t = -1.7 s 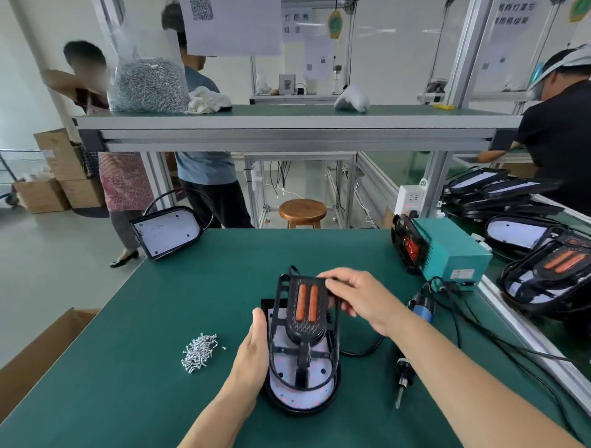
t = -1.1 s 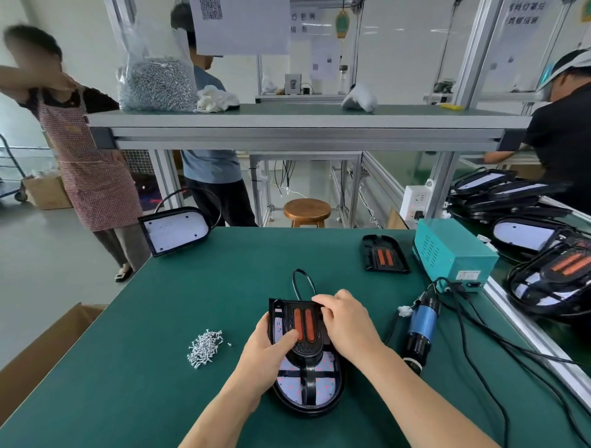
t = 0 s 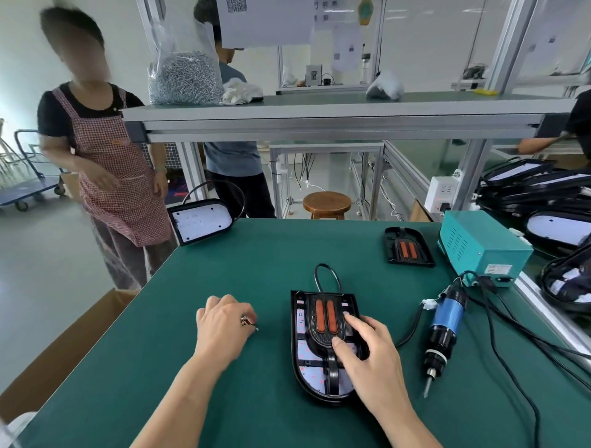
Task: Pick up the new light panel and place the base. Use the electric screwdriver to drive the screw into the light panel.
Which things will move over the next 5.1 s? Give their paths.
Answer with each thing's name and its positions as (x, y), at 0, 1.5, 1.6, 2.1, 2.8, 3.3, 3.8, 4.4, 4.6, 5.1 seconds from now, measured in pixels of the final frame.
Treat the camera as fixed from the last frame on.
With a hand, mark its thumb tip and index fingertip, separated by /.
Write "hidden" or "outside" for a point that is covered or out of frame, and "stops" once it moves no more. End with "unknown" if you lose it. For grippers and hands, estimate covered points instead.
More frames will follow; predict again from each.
blue and black electric screwdriver: (444, 329) (454, 330) (461, 328) (461, 332) (457, 288) (470, 292) (493, 296) (500, 296) (497, 299) (490, 292)
small silver screw: hidden hidden hidden hidden hidden hidden hidden (387, 340) (385, 334) (380, 328)
left hand: (253, 318)/(257, 316) (287, 305)/(293, 302) (289, 308)/(296, 305) (327, 315)/(333, 322) (339, 321)/(345, 327) (359, 334)/(371, 329) (382, 344)/(386, 340) (384, 348)/(388, 343) (380, 342)/(386, 338) (374, 334)/(385, 320)
right hand: (336, 338)/(344, 312) (436, 320)/(459, 332) (447, 315)/(452, 327) (469, 304)/(445, 307) (463, 260)/(449, 262) (487, 259)/(462, 253) (502, 264)/(496, 264) (506, 265)/(499, 267) (503, 266)/(498, 277) (492, 261)/(491, 271)

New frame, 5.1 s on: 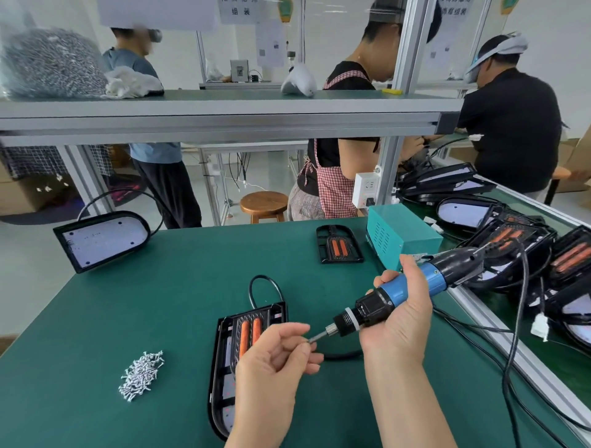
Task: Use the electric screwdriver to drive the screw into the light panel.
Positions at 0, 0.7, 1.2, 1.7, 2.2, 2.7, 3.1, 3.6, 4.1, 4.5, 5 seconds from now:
black light panel with white LED board and cable: (249, 369) (255, 374) (266, 372) (266, 373) (266, 374) (269, 371) (268, 371) (249, 374) stops
black base frame with two orange strips: (249, 357) (253, 361) (264, 359) (265, 360) (265, 360) (268, 359) (267, 358) (248, 363) stops
blue and black electric screwdriver: (404, 289) (370, 240) (328, 229) (319, 235) (316, 238) (314, 241) (328, 237) (381, 263) (409, 281) (416, 295) (392, 293)
small silver screw: (307, 342) (281, 316) (281, 316) (282, 318) (286, 318) (278, 322) (271, 326) (271, 326) (271, 326) (271, 326) hidden
left hand: (302, 349)/(310, 334) (251, 336)/(238, 310) (277, 337)/(260, 300) (277, 336)/(260, 300) (277, 335)/(260, 299) (280, 334)/(261, 297) (279, 334)/(261, 298) (152, 348)/(162, 347) (157, 350)/(167, 349) (165, 351)/(174, 347) (234, 355)/(233, 352)
right hand: (405, 257)/(405, 266) (352, 215)/(363, 222) (304, 216)/(318, 223) (294, 223)/(307, 225) (288, 232)/(302, 228) (286, 243)/(298, 238) (301, 222)/(313, 216) (380, 228)/(376, 235) (404, 242)/(404, 250) (412, 257)/(411, 263) (394, 252)/(389, 262)

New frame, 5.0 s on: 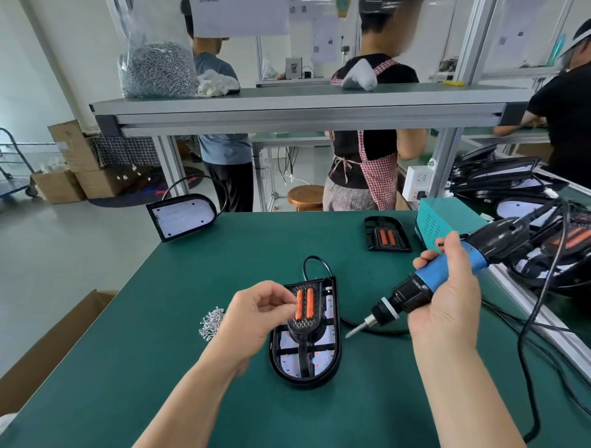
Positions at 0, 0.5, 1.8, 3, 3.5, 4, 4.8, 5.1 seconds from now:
black light panel with white LED board and cable: (306, 333) (306, 333) (306, 333) (306, 333) (306, 333) (306, 333) (330, 331) (331, 329)
black base frame with two orange strips: (306, 323) (306, 323) (306, 323) (306, 323) (306, 323) (306, 323) (330, 321) (331, 320)
blue and black electric screwdriver: (443, 271) (436, 262) (526, 268) hidden (445, 276) (439, 253) (393, 256) (392, 257)
small silver screw: hidden (366, 371) hidden (344, 309) (337, 312) (336, 309) hidden hidden
left hand: (294, 311)/(296, 307) (325, 323)/(323, 318) (384, 316)/(398, 317) (344, 320)/(342, 310) (333, 320)/(340, 311) (293, 310)/(272, 285) (333, 321)/(304, 316) (332, 321)/(305, 315)
right hand: (448, 233)/(442, 243) (442, 225)/(440, 233) (547, 229)/(538, 239) unknown

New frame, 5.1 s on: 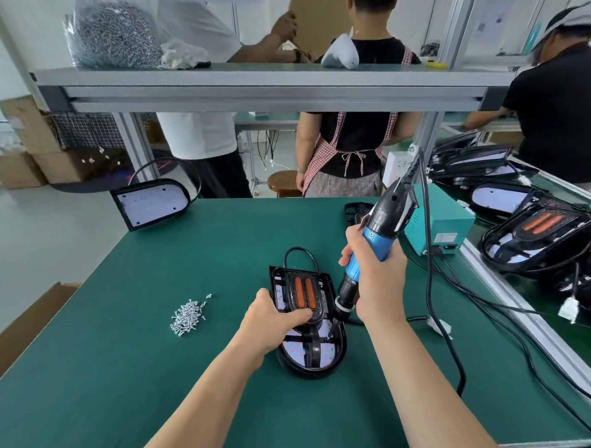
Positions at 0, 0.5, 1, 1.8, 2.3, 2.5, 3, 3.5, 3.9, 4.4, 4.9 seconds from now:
black light panel with white LED board and cable: (308, 321) (310, 323) (291, 325) (291, 325) (291, 325) (291, 325) (291, 325) (291, 325) (296, 321) (311, 318) (310, 317)
black base frame with two orange strips: (308, 312) (310, 313) (288, 317) (288, 317) (288, 317) (288, 317) (288, 317) (288, 317) (293, 311) (310, 307) (309, 306)
blue and black electric screwdriver: (372, 246) (360, 249) (400, 230) (421, 255) (402, 239) (406, 237) (408, 238) (401, 243) (397, 217) (349, 197) (329, 201)
small silver screw: hidden hidden hidden hidden (300, 298) (302, 296) (304, 298) (297, 298) (300, 282) (292, 275) (282, 281)
left hand: (311, 311)/(283, 305) (314, 310)/(285, 304) (284, 288)/(262, 303) (199, 285)/(200, 289) (300, 313)/(297, 305) (305, 311)/(301, 302) (303, 312)/(298, 301) (303, 307)/(299, 286) (291, 304)/(259, 309) (311, 299)/(289, 298) (309, 297)/(289, 295)
right hand: (349, 230)/(355, 232) (334, 240)/(340, 243) (383, 203)/(385, 203) (416, 218)/(416, 222) (403, 201)/(406, 211) (406, 197)/(407, 208) (407, 200)/(410, 208) (399, 208)/(402, 217) (393, 183)/(397, 191) (334, 174)/(340, 182) (314, 182)/(320, 189)

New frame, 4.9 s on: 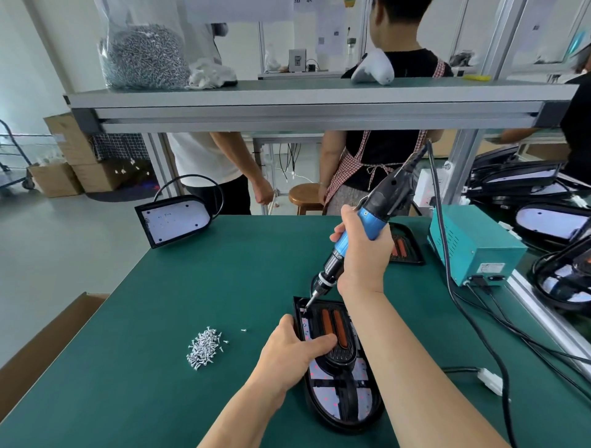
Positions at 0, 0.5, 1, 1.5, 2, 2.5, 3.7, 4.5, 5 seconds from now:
black light panel with white LED board and cable: (339, 363) (339, 363) (337, 364) (335, 363) (334, 364) (324, 364) stops
black base frame with two orange strips: (338, 351) (338, 351) (337, 352) (335, 351) (334, 352) (321, 354) stops
blue and black electric screwdriver: (360, 229) (350, 230) (350, 233) (345, 235) (341, 236) (432, 255) (431, 284) (425, 285) (431, 281)
small silver screw: (305, 309) (304, 311) (304, 311) (302, 312) (302, 313) (292, 319) hidden hidden hidden
left hand: (336, 336)/(313, 329) (336, 338)/(314, 329) (335, 337)/(313, 330) (335, 338)/(313, 331) (334, 339)/(314, 331) (230, 314)/(239, 313) (317, 372)/(316, 360) (312, 366)/(315, 359) (312, 382)/(267, 351)
right hand: (344, 208)/(350, 215) (329, 208)/(337, 213) (329, 211)/(338, 214) (319, 221)/(329, 227) (316, 222)/(323, 218) (427, 215)/(430, 224) (427, 243)/(427, 253) (415, 248)/(422, 259) (425, 241)/(433, 250)

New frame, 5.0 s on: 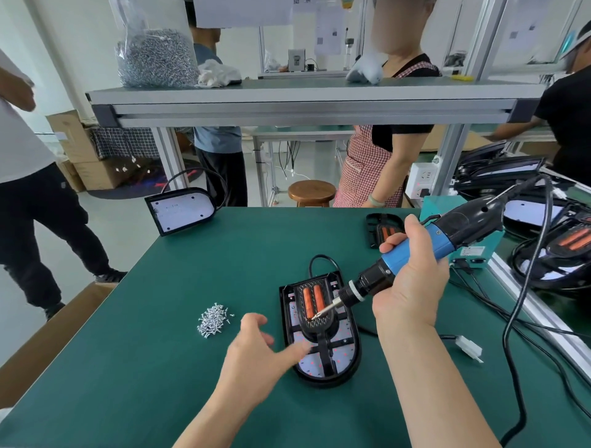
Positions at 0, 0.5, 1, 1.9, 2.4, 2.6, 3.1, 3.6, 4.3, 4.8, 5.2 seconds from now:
black light panel with white LED board and cable: (320, 329) (334, 326) (334, 326) (333, 326) (347, 341) (336, 332) (307, 313) (307, 314) (308, 316) (306, 312) (315, 307)
black base frame with two orange strips: (318, 320) (332, 316) (333, 316) (333, 316) (349, 334) (337, 323) (306, 305) (307, 305) (308, 307) (304, 304) (314, 301)
blue and black electric screwdriver: (411, 251) (394, 252) (380, 259) (354, 252) (369, 249) (411, 231) (444, 290) (435, 310) (450, 312) stops
small silver screw: (315, 317) (321, 329) (322, 332) (317, 340) hidden hidden hidden hidden hidden hidden hidden
left hand: (309, 343)/(270, 320) (328, 357)/(315, 338) (319, 351)/(324, 332) (321, 350)/(310, 305) (312, 350)/(298, 304) (307, 347)/(295, 307) (296, 333)/(303, 307) (295, 332)/(304, 307) (294, 332)/(303, 308) (287, 332)/(299, 315) (287, 319)/(306, 327)
right hand: (405, 217)/(413, 225) (379, 225)/(386, 232) (361, 235)/(369, 240) (325, 244)/(336, 248) (342, 230)/(342, 226) (389, 206)/(393, 210) (419, 260)/(423, 272) (414, 278)/(440, 284) (362, 335)/(374, 324) (343, 320)/(330, 332) (338, 338)/(333, 330)

